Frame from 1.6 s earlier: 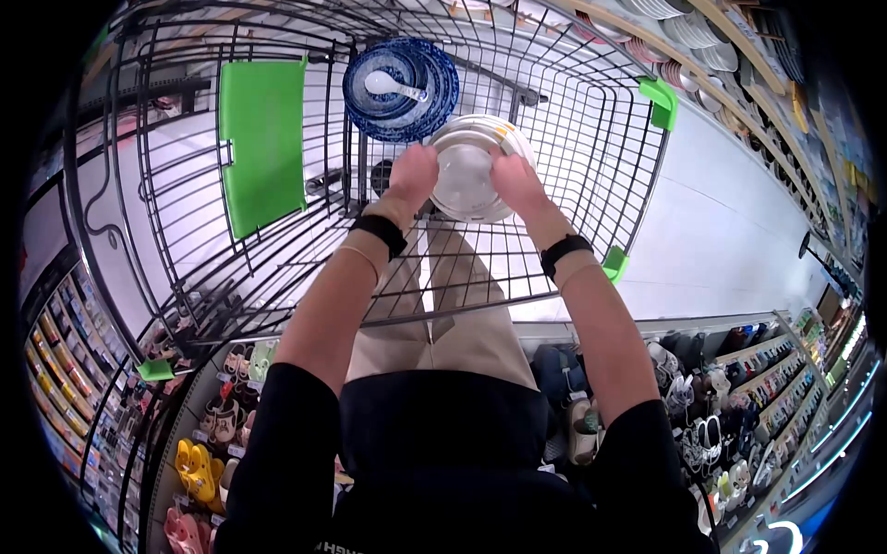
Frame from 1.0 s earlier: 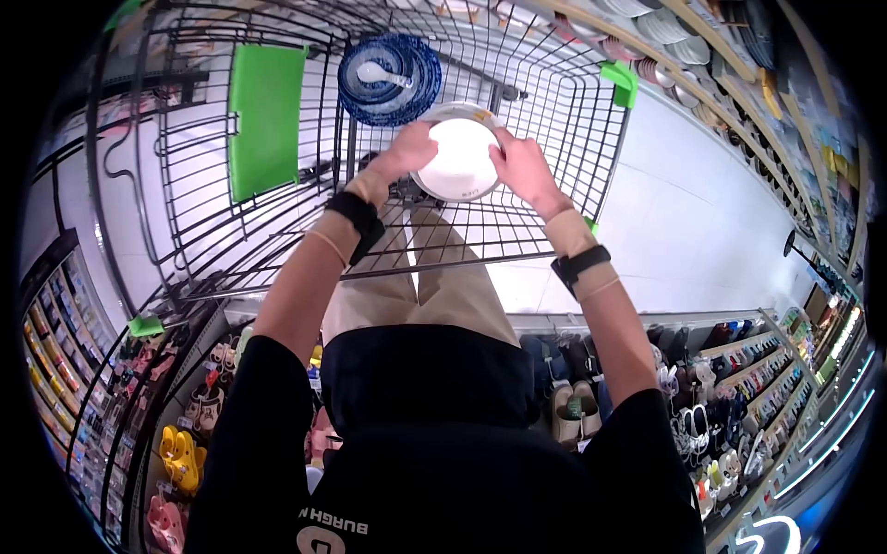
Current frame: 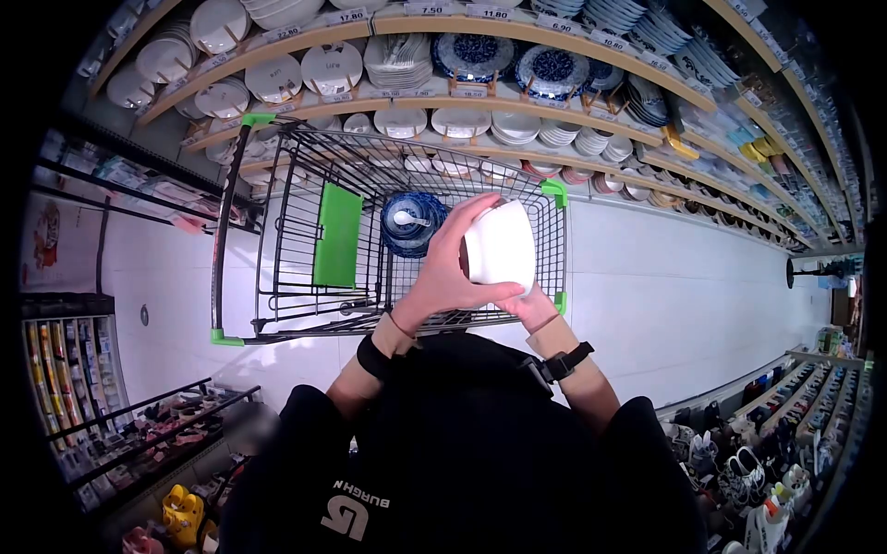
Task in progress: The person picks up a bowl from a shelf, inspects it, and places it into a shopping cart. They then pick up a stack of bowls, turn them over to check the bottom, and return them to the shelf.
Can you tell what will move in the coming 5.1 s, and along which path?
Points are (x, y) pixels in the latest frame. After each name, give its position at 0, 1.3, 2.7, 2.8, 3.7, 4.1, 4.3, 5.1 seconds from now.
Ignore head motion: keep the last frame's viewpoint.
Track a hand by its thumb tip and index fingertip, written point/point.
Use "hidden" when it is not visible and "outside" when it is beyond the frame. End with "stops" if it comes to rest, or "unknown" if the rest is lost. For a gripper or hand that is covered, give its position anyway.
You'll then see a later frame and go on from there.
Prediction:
white bowl with cat print: (500, 248) (456, 245) (453, 231) (452, 230) (473, 229) (473, 240) (466, 236) (449, 234)
left hand: (516, 286)/(498, 199) (424, 223)/(441, 219) (380, 189)/(456, 191) (378, 188)/(455, 190) (426, 191)/(460, 188) (433, 196)/(450, 199) (424, 194)/(450, 195) (398, 216)/(433, 198)
right hand: (496, 252)/(474, 245) (477, 308)/(473, 284) (486, 231)/(478, 209) (486, 229)/(477, 207) (506, 185)/(489, 203) (505, 185)/(484, 192) (499, 192)/(482, 207) (491, 225)/(511, 200)

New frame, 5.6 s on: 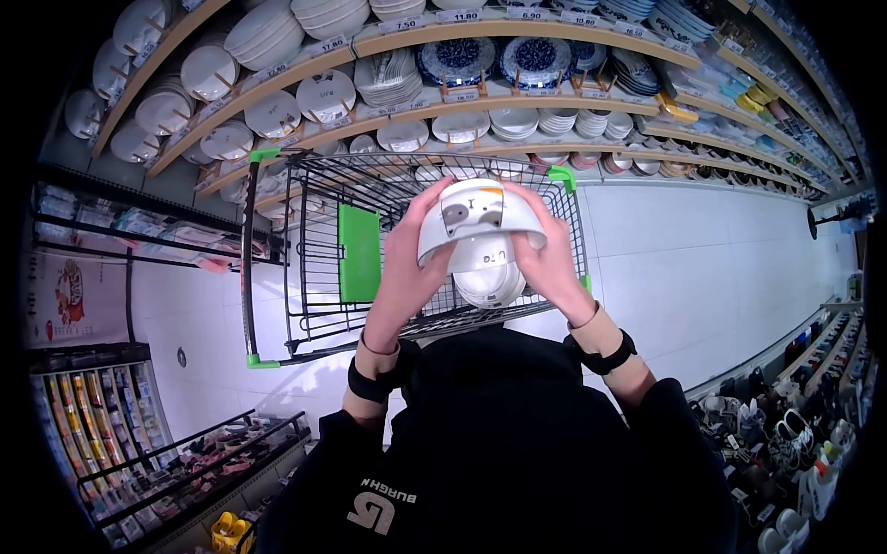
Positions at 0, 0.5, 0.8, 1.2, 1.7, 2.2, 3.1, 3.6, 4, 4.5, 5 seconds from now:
white bowl with cat print: (480, 224) (487, 273) (478, 242) (484, 284) (455, 285) (339, 339) (335, 350) (340, 337) (276, 349) (177, 354) (164, 313)
left hand: (457, 240)/(450, 182) (462, 240)/(452, 202) (450, 257)/(452, 214) (462, 294)/(464, 254) (427, 298)/(428, 256) (316, 341)/(314, 310) (315, 353)/(312, 322) (316, 342)/(310, 310) (250, 352)/(244, 321) (170, 361)/(163, 337) (160, 323)/(154, 300)
right hand: (505, 225)/(501, 184) (506, 246)/(525, 216) (513, 254)/(504, 209) (499, 279)/(496, 261) (468, 276)/(467, 262) (358, 332)/(365, 314) (351, 345)/(357, 329) (355, 331)/(360, 314) (298, 347)/(303, 328) (191, 354)/(182, 335) (178, 315)/(168, 295)

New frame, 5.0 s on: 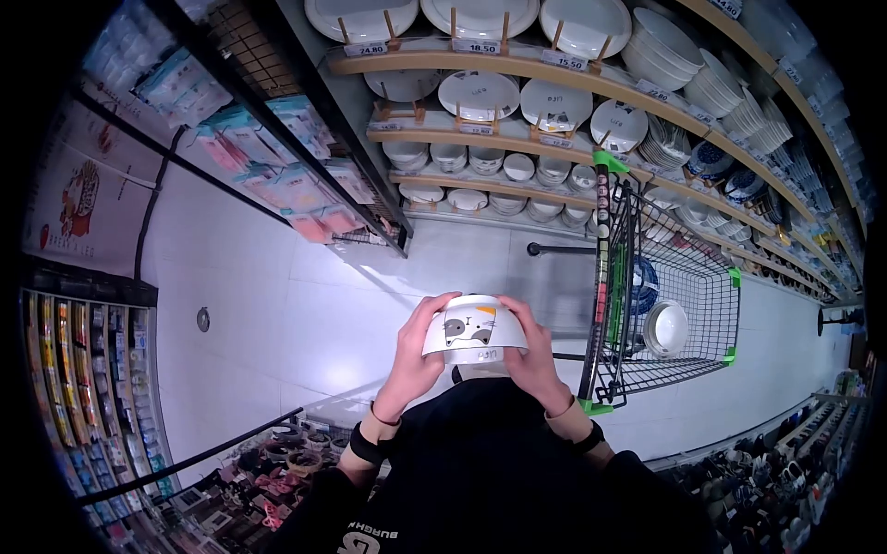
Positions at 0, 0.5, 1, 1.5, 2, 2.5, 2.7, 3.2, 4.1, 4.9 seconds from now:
white bowl with cat print: (474, 328) (473, 218) (397, 211) (407, 184) (428, 172) (413, 153) (405, 154) (398, 190) (397, 249) (438, 234)
left hand: (436, 341)/(457, 297) (463, 214)/(450, 160) (388, 184)/(385, 142) (387, 180)/(395, 151) (399, 157)/(407, 140) (399, 178)/(399, 107) (400, 163)/(403, 118) (381, 162)/(392, 156) (384, 231)/(391, 234) (427, 218)/(428, 225)
right hand: (508, 337)/(500, 299) (500, 219)/(504, 171) (440, 205)/(436, 166) (425, 178)/(447, 168) (432, 170)/(437, 170) (425, 173)/(409, 177) (414, 174)/(396, 178) (412, 199)/(419, 200) (416, 247)/(418, 247) (457, 232)/(457, 234)

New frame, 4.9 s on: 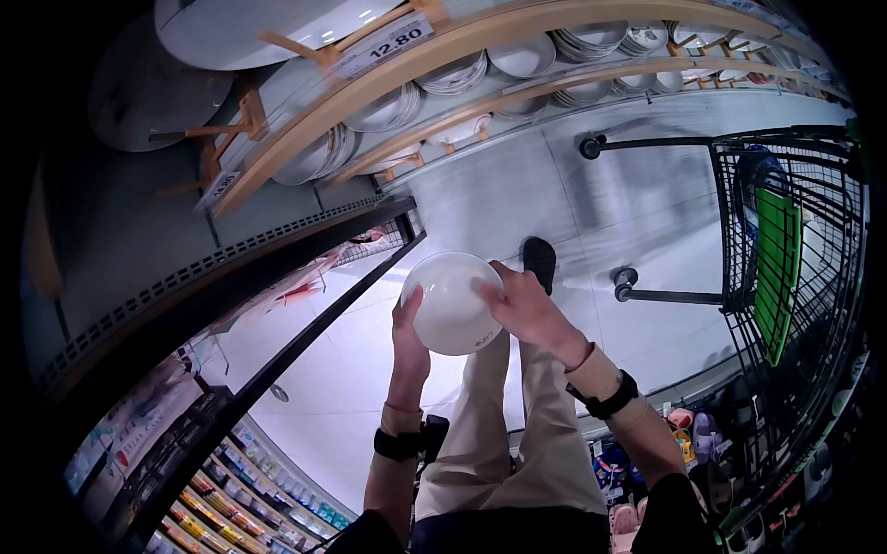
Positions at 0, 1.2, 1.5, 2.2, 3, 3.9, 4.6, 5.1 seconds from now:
white bowl with cat print: (452, 302) (357, 145) (356, 128) (376, 117) hidden hidden hidden hidden
left hand: (413, 289)/(424, 280) (338, 169)/(341, 164) (329, 137)/(323, 126) (365, 137)/(364, 126) (366, 131)/(368, 124) (373, 125)/(377, 113) (382, 117)/(377, 106) (375, 117)/(374, 108)
right hand: (485, 285)/(485, 272) (402, 142)/(406, 131) (397, 117)/(394, 111) (391, 105)/(387, 100) (423, 126)/(418, 107) (380, 146)/(406, 110) (391, 117)/(419, 109) (393, 112)/(403, 121)

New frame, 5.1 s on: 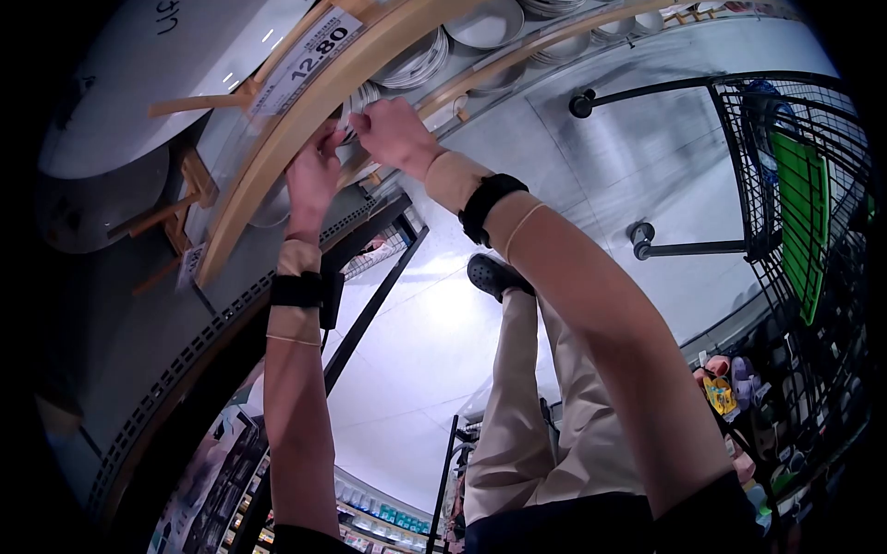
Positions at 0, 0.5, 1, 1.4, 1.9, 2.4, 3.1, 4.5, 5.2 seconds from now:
stack of white bowls: (356, 107) (345, 117) (347, 114) (349, 111) (353, 105) (349, 115) (325, 144) (314, 152) (314, 155)
left hand: (336, 133)/(332, 124) (324, 149)/(319, 144) (338, 138)/(334, 132) (334, 144)/(329, 138) (349, 130)/(339, 122) (331, 143)/(329, 135) (354, 155)/(307, 149) (343, 167)/(307, 153) (340, 165)/(299, 154)
right hand: (355, 122)/(369, 128) (356, 123)/(360, 124) (355, 122)/(358, 126) (355, 117)/(360, 119) (357, 126)/(366, 132) (353, 120)/(359, 122) (342, 118)/(334, 106) (343, 112)/(334, 105) (342, 118)/(329, 116)

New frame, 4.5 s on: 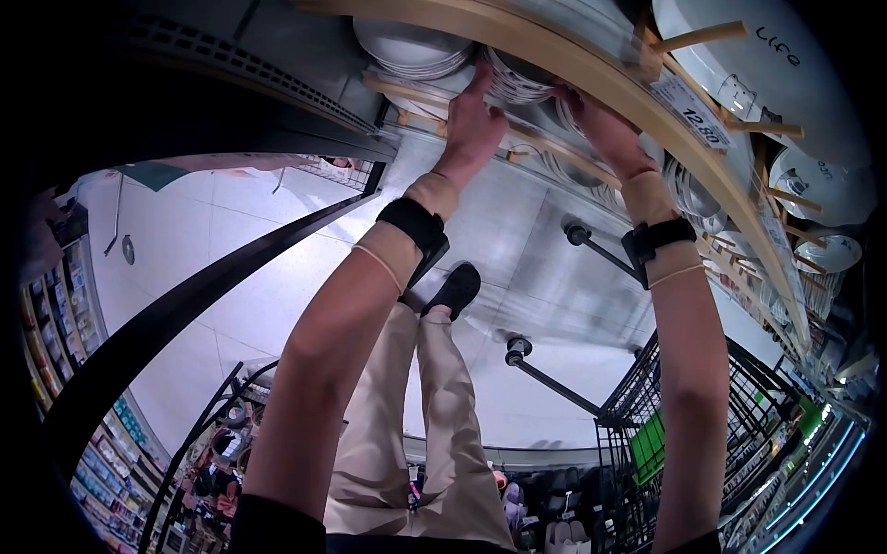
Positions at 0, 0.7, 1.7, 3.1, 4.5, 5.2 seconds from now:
left hand: (493, 107)/(483, 61) (495, 103)/(483, 54) (497, 104)/(486, 56) (498, 117)/(483, 64) (514, 50)/(495, 50) (485, 53)/(509, 67)
right hand: (558, 90)/(559, 79) (553, 92)/(549, 78) (544, 87)/(540, 76) (528, 100)/(540, 80) (551, 76)/(543, 81) (526, 96)/(526, 89)

